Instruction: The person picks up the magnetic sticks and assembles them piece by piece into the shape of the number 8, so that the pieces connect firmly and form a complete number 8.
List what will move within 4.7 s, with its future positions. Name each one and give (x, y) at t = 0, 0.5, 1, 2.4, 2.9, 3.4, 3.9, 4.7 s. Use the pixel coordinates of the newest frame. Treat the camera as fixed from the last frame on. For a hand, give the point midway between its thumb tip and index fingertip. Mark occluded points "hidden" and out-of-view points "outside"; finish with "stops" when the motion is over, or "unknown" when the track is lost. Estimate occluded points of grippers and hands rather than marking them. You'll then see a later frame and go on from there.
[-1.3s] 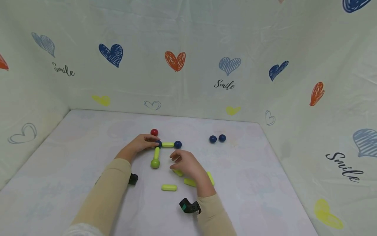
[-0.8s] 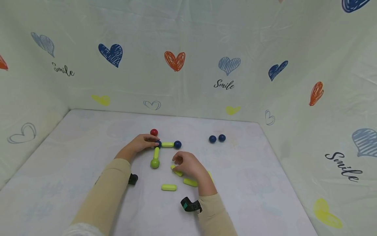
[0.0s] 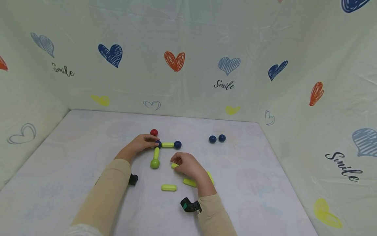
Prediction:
lime green magnetic stick: (175, 167) (171, 163) (169, 162) (164, 163) stops
right hand: (170, 168) (166, 165) (165, 161) (161, 164) (163, 165) (166, 162) (179, 151) (195, 142)

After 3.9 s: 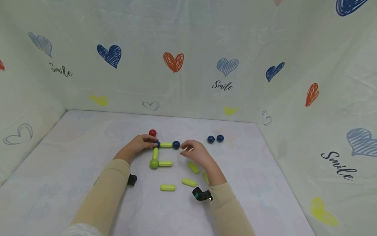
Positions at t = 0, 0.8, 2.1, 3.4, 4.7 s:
dark blue magnetic ball: (211, 139) hidden (211, 139) (206, 142) (193, 153)
right hand: (178, 151) (193, 143) (207, 140) (202, 143) (188, 157)

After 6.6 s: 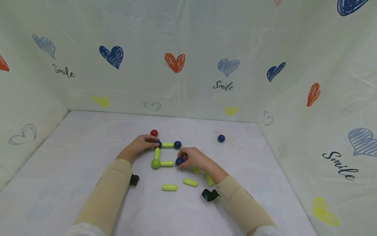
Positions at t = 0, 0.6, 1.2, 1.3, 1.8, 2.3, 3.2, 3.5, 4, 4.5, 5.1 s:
lime green magnetic stick: (197, 170) (197, 170) (197, 170) (197, 170) (197, 170) (197, 170) (194, 167) (194, 166) (194, 166) (190, 159) (185, 152)
right hand: (175, 165) (174, 166) (174, 166) (175, 166) (176, 165) (184, 164) (189, 169) (189, 169) (189, 169) (185, 161) (180, 154)

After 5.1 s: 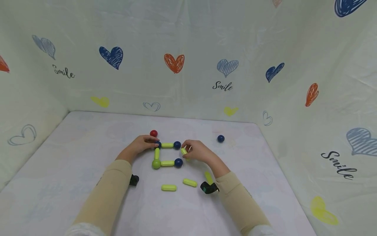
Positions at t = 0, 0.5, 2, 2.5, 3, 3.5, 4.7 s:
right hand: (180, 154) (178, 151) (174, 151) (175, 150) (174, 152) (176, 153) (170, 168)

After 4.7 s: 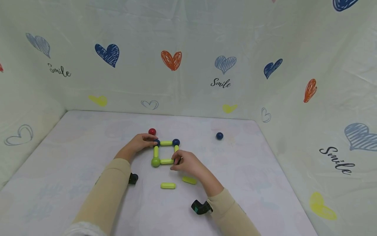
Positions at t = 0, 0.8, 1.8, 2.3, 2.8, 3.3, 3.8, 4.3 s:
lime green magnetic stick: (168, 186) (168, 186) (166, 186) (165, 181) (160, 176) (157, 174) stops
right hand: (169, 166) (164, 181) (163, 190) (160, 186) (155, 179) (152, 177) stops

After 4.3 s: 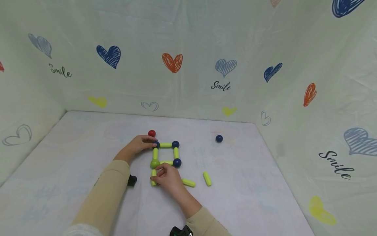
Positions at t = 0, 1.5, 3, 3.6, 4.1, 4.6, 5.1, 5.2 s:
right hand: (150, 176) (150, 174) (169, 164) (181, 158) (192, 152) (203, 147) (212, 144) (213, 143)

